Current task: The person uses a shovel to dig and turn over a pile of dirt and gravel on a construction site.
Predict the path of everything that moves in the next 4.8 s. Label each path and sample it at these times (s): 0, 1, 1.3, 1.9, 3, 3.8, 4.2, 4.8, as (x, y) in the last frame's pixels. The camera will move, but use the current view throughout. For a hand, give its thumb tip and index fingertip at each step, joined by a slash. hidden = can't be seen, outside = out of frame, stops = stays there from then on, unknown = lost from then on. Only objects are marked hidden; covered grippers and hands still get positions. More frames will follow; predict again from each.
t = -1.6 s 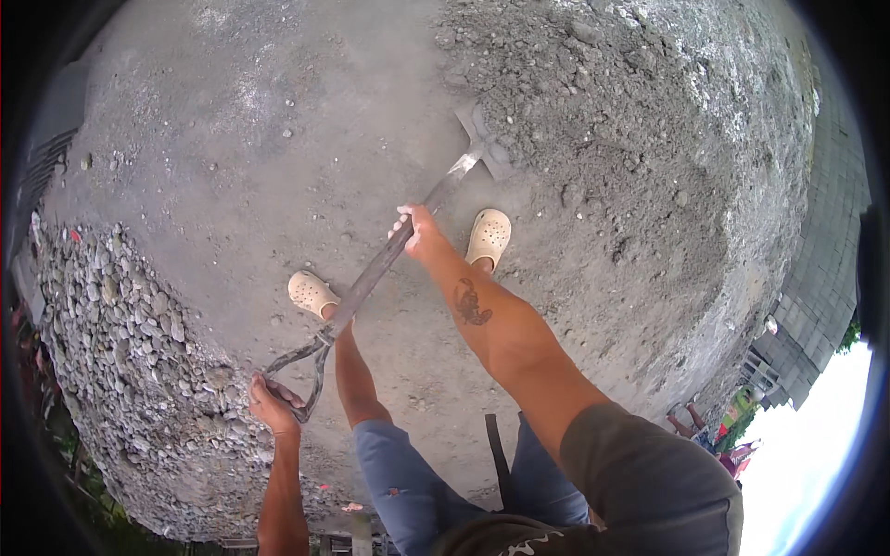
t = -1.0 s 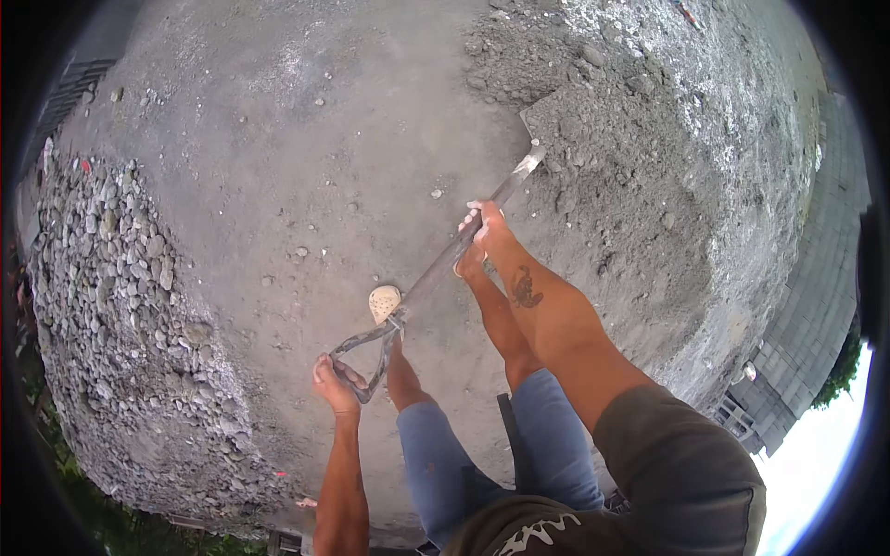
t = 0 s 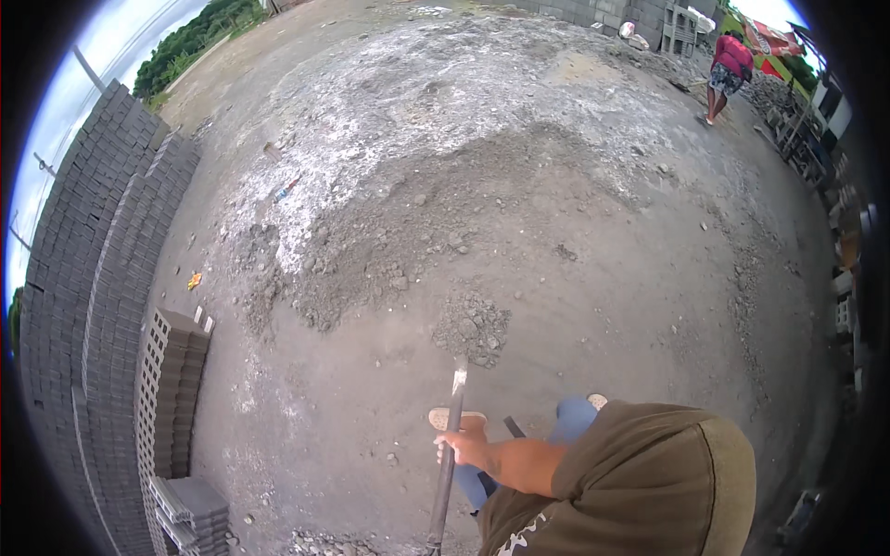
metal shovel with D-grip handle: (446, 470) (749, 413) (701, 397) (586, 369) (381, 336) (378, 333) (368, 308) (358, 301)
left hand: outside (799, 400)/(789, 400) (745, 399)/(738, 385) (468, 488)/(483, 490) (403, 464)/(419, 455) (391, 435)/(404, 427) (387, 406)/(398, 394) (375, 422)/(387, 416)
right hand: (433, 440)/(438, 439) (732, 408)/(725, 411) (677, 389)/(666, 393) (591, 309)/(597, 310) (376, 321)/(379, 317) (371, 322)/(372, 321) (360, 294)/(361, 291) (345, 273)/(347, 271)

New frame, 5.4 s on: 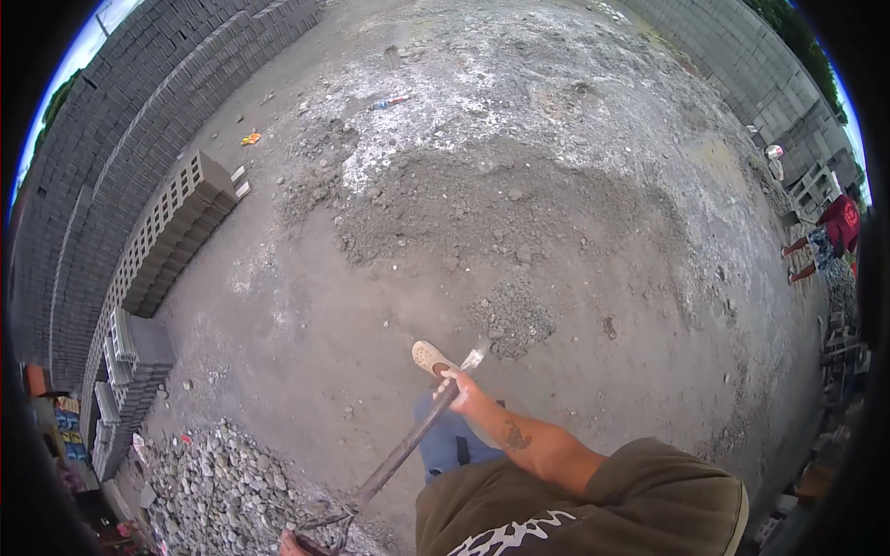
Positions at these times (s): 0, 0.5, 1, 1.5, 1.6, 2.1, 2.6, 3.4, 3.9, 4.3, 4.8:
metal shovel with D-grip handle: (424, 425) (725, 513) (654, 483) (528, 335) (494, 322) (421, 389) (432, 316) (451, 289) (436, 272) (454, 376) (718, 484)
left hand: (283, 526)/(303, 535) (722, 526)/(707, 517) (679, 487)/(658, 480) (382, 414)/(392, 431) (381, 417)/(393, 430) (379, 521)/(401, 525) (391, 414)/(404, 415) (426, 398)/(438, 397) (371, 414)/(388, 417) (336, 459)/(357, 474) (681, 447)/(669, 462)
right hand: (443, 372)/(449, 377) (736, 491)/(733, 494) (660, 468)/(660, 472) (577, 272)/(580, 280) (539, 247)/(545, 254) (407, 364)/(412, 366) (430, 293)/(434, 293) (444, 258)/(448, 257) (437, 223)/(438, 228) (467, 331)/(465, 336) (730, 471)/(727, 470)

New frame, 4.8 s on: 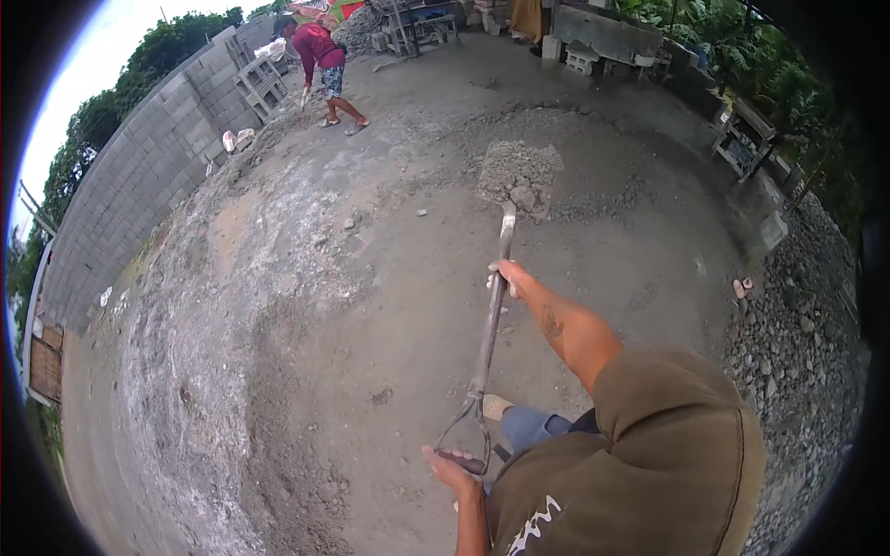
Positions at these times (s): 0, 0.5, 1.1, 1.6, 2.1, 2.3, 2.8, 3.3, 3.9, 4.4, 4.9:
metal shovel with D-grip handle: (494, 317) (539, 327) (324, 539) outside (390, 552) (374, 548) (284, 533) (292, 547) outside (480, 230) (432, 411)
left hand: (425, 457)/(448, 460) (504, 306)/(525, 317) outside outside outside outside outside outside outside (470, 279)/(469, 293) (347, 528)/(366, 536)
right hand: (485, 272)/(485, 275) (537, 304)/(533, 310) (292, 481)/(305, 484) outside (382, 550)/(381, 549) (361, 543)/(359, 541) (261, 513)/(258, 511) (262, 523)/(264, 524) (406, 546)/(409, 541) (486, 208)/(488, 213) (444, 320)/(449, 322)

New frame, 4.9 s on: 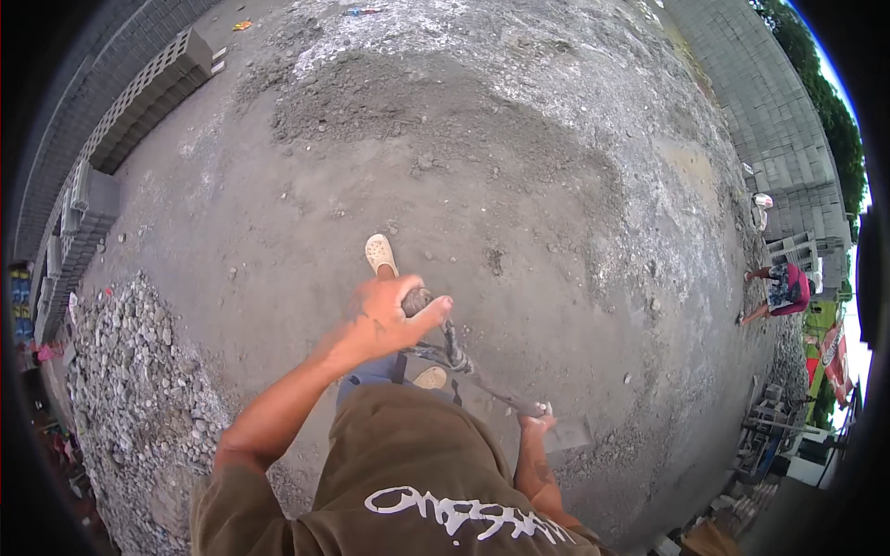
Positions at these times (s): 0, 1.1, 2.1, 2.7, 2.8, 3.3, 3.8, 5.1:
metal shovel with D-grip handle: (501, 395) (399, 205) (445, 155) (441, 144) (433, 152) (413, 288) (625, 518) (476, 537)
left hand: (447, 306)/(419, 310) (315, 286)/(329, 292) (393, 243)/(408, 243) (334, 243)/(346, 248) (306, 262)/(319, 269) (211, 311)/(223, 330) (624, 494)/(610, 497) outside
right hand: (553, 405)/(550, 411) (398, 193)/(399, 195) (443, 137)/(444, 138) (460, 112)/(461, 114) (454, 120)/(456, 122) (448, 260)/(449, 265) (635, 511)/(631, 510) (477, 518)/(475, 512)

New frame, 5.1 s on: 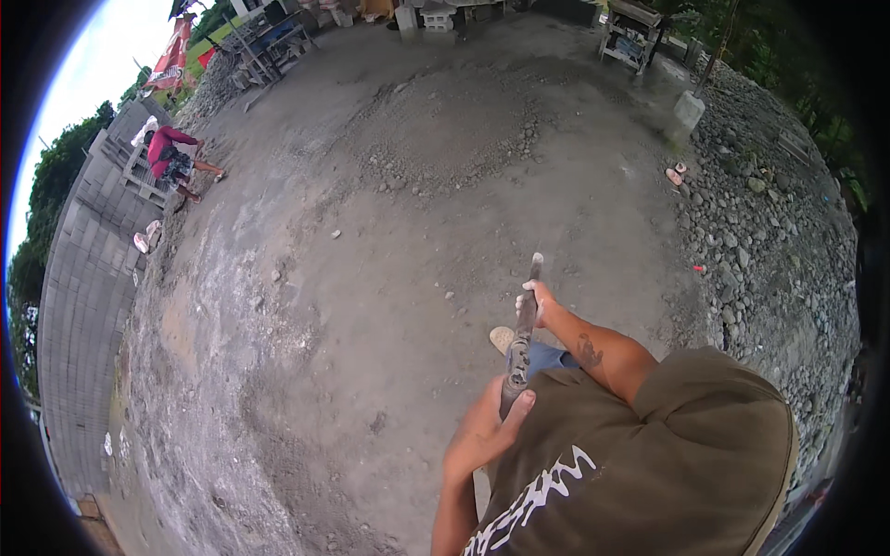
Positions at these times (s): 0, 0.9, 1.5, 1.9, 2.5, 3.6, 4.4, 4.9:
metal shovel with D-grip handle: (526, 320) (674, 275) (676, 175) (634, 127) (586, 75) (564, 74) (568, 76) (589, 78)
left hand: (531, 394)/(518, 384) (521, 255)/(524, 268) (541, 105)/(545, 113) (562, 46)/(568, 57) (576, 64)/(583, 67) (578, 75)/(586, 75) (586, 78)/(594, 78) (589, 75)/(595, 77)
right hand: (524, 286)/(522, 292) (689, 276)/(688, 279) (670, 176)/(667, 176) (630, 115)/(630, 117) (583, 85)/(587, 86) (564, 84)/(564, 81) (566, 85)/(565, 81) (586, 87)/(588, 88)

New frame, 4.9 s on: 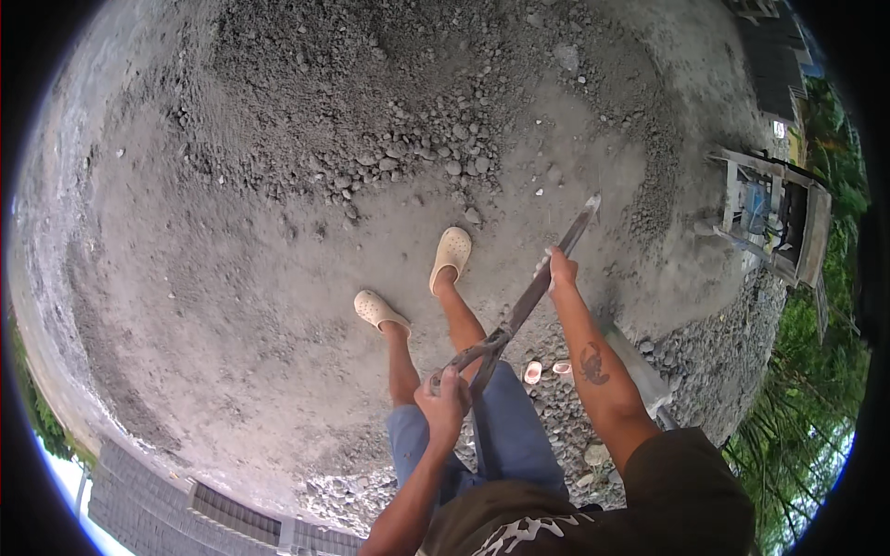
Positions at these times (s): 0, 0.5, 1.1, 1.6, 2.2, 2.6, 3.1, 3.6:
metal shovel with D-grip handle: (535, 289) (372, 334) (382, 330) (377, 406) (369, 406) (317, 349) (389, 418) (387, 366)
left hand: (450, 367)/(457, 381) (286, 445)/(314, 459) (328, 444)/(349, 452) (343, 515)/(363, 515) (345, 511)/(363, 514) (328, 463)/(347, 463) (350, 516)/(367, 518) (308, 432)/(322, 438)
right hand: (548, 248)/(546, 255) (380, 289)/(382, 299) (391, 277)/(402, 277) (376, 382)/(387, 380) (370, 382)/(385, 376) (310, 319)/(328, 305) (387, 399)/(409, 391) (419, 308)/(419, 309)

